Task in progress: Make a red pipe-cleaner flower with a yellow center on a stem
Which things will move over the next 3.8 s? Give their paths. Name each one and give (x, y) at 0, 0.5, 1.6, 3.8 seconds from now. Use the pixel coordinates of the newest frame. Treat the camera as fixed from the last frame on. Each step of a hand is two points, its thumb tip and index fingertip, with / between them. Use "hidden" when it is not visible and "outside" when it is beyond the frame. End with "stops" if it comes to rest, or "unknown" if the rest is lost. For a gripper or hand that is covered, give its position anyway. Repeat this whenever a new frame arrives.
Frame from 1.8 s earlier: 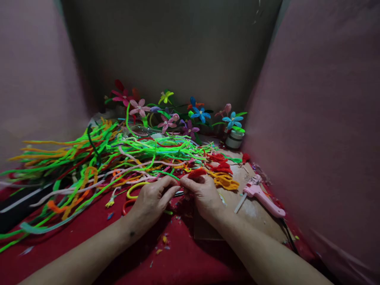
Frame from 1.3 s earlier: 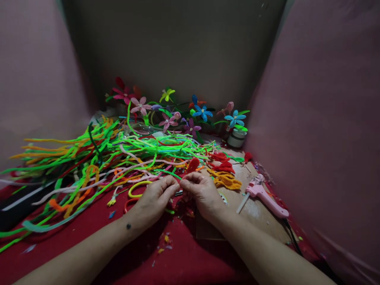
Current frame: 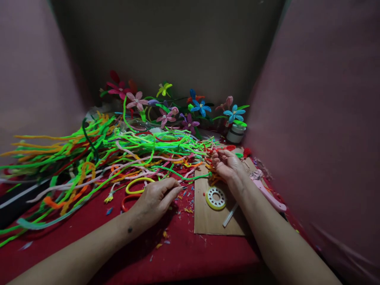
pile of colorful pipe cleaners: (110, 151) (110, 151) (129, 145) (128, 143)
left hand: (181, 187)/(179, 197) (178, 185)/(180, 188) (177, 152)/(174, 154) (146, 154)/(149, 154)

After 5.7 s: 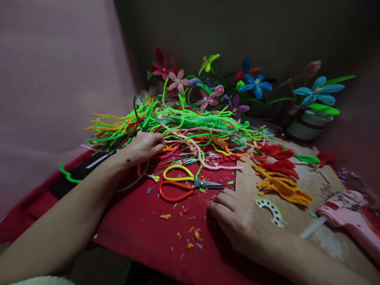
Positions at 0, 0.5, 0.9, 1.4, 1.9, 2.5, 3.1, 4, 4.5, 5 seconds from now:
yellow stamen bundle: (154, 177) (154, 177) (154, 177) (154, 177) (154, 177) (155, 178) (188, 161) (225, 176) (232, 180) (234, 176)
left hand: (164, 146)/(163, 149) (162, 146)/(160, 150) (164, 153)/(162, 157) (159, 152)/(155, 157) (167, 154)/(165, 159) (157, 173)/(154, 176) (187, 166)/(184, 170) (220, 180)/(217, 191) (221, 189)/(216, 194) (222, 187)/(221, 199)
right hand: (219, 210)/(213, 219) (219, 209)/(210, 216) (219, 209)/(210, 215) (220, 210)/(210, 215) (218, 209)/(208, 214) (219, 210)/(209, 214) (215, 207)/(205, 210) (220, 179)/(223, 182) (219, 180)/(219, 187) (223, 179)/(223, 184)

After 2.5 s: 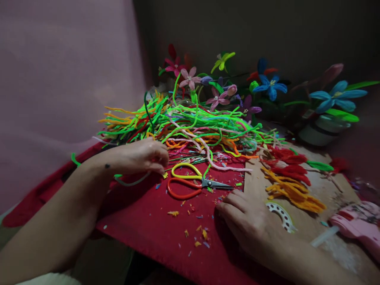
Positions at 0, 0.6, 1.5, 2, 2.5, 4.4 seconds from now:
yellow stamen bundle: (165, 174) (201, 159) (239, 176) (245, 181) (248, 178) (242, 183)
left hand: (167, 169)/(163, 172) (200, 164)/(196, 168) (232, 181)/(228, 192) (233, 189)/(228, 194) (235, 188)/(233, 200) (195, 151)/(195, 153)
right hand: (228, 210)/(217, 214) (225, 207)/(215, 210) (233, 179)/(235, 183) (231, 181)/(230, 187) (235, 180)/(235, 184) (227, 187)/(230, 194)

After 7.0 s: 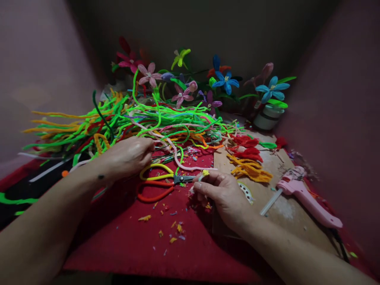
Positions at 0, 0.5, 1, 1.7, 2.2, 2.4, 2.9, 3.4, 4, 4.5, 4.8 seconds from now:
yellow stamen bundle: (205, 173) (211, 165) (216, 162) (190, 176) (191, 175) (191, 175) hidden hidden hidden (194, 177) (194, 177)
thin dark stem wire: hidden (178, 167) (188, 173) (175, 168) (184, 170) hidden hidden hidden (191, 174) (188, 154) (190, 158)
left hand: (153, 155)/(150, 159) (180, 169)/(185, 171) (183, 180)/(190, 180) (184, 156)/(179, 159) (182, 153)/(180, 157) (182, 157)/(178, 160) (182, 149)/(178, 158) (187, 157)/(178, 161) (190, 157)/(193, 161) (189, 158)/(186, 164) (188, 179)/(182, 184)
right hand: (193, 184)/(195, 186) (201, 171)/(200, 176) (206, 166)/(206, 171) (189, 178)/(187, 191) (187, 184)/(190, 200) (183, 189)/(185, 205) (189, 185)/(187, 192) (199, 196)/(186, 193) (191, 185)/(191, 192) (215, 164)/(209, 166) (212, 166)/(207, 169)

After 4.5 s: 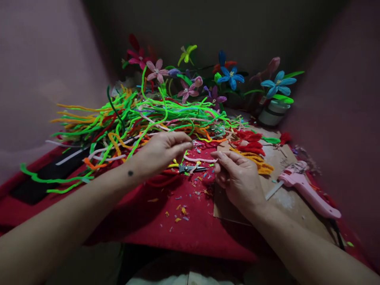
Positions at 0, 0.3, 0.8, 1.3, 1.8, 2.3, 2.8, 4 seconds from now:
yellow stamen bundle: (198, 164) (198, 164) (202, 167) (213, 156) (218, 152) (208, 160) (210, 162) (226, 148)
thin dark stem wire: (193, 143) (194, 147) (197, 152) (199, 158) (197, 155) (198, 165) (202, 162) (201, 160)
left hand: (194, 146)/(191, 152) (192, 168)/(187, 173) (191, 170)/(187, 175) (208, 168)/(204, 174) (200, 162)/(204, 153) (199, 167)/(202, 168) (197, 165)/(198, 167) (192, 164)/(195, 164)
right hand: (217, 153)/(212, 155) (215, 154)/(209, 158) (215, 155)/(209, 159) (206, 162)/(201, 161) (210, 157)/(206, 156) (200, 168)/(197, 173) (201, 168)/(199, 168) (217, 155)/(218, 158)

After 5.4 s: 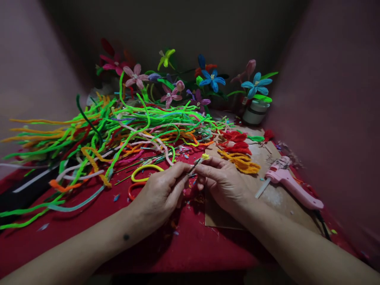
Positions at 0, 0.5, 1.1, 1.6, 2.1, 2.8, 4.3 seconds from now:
yellow stamen bundle: (204, 158) (207, 162) (201, 163) (200, 163) (196, 149) (198, 152) (172, 136)
thin dark stem wire: (194, 169) (192, 172) (191, 171) (190, 169) (189, 160) (191, 162) (170, 147)
yellowish tape roll with white core: (234, 190) (234, 190) (234, 190) (234, 190) (234, 190) (230, 190) (195, 170)
left hand: (191, 177)/(198, 176) (191, 176)/(196, 176) (194, 173)/(191, 184) (194, 174)/(195, 185) (191, 161)/(183, 173) (194, 165)/(186, 175) (175, 151)/(174, 155)
right hand: (197, 167)/(199, 165) (195, 169)/(193, 166) (193, 172)/(193, 168) (194, 171)/(194, 172) (219, 160)/(213, 162) (225, 196)/(220, 173) (210, 174)/(196, 142)

